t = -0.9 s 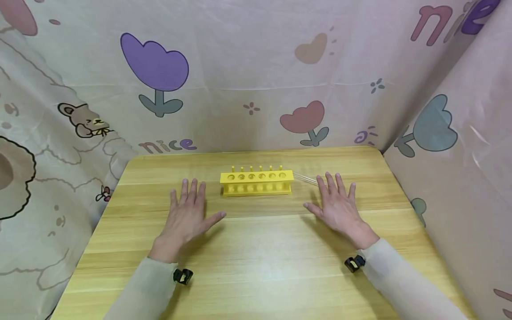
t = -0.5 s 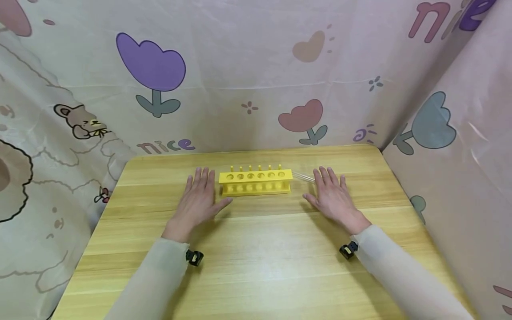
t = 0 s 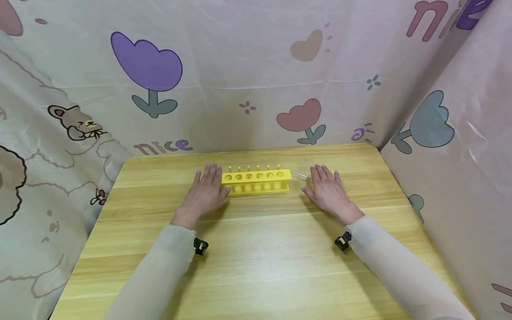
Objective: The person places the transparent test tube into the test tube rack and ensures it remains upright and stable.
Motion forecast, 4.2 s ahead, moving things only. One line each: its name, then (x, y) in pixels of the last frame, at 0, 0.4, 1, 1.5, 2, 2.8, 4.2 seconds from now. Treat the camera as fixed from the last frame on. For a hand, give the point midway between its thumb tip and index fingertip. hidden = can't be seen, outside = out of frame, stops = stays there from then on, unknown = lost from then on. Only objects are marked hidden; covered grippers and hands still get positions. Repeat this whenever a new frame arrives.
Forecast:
transparent test tube: (303, 177) (303, 177) (302, 176) (321, 150) (321, 154) (287, 158) (282, 165)
right hand: (305, 177) (309, 179) (304, 178) (316, 158) (313, 160) (281, 157) (276, 172)

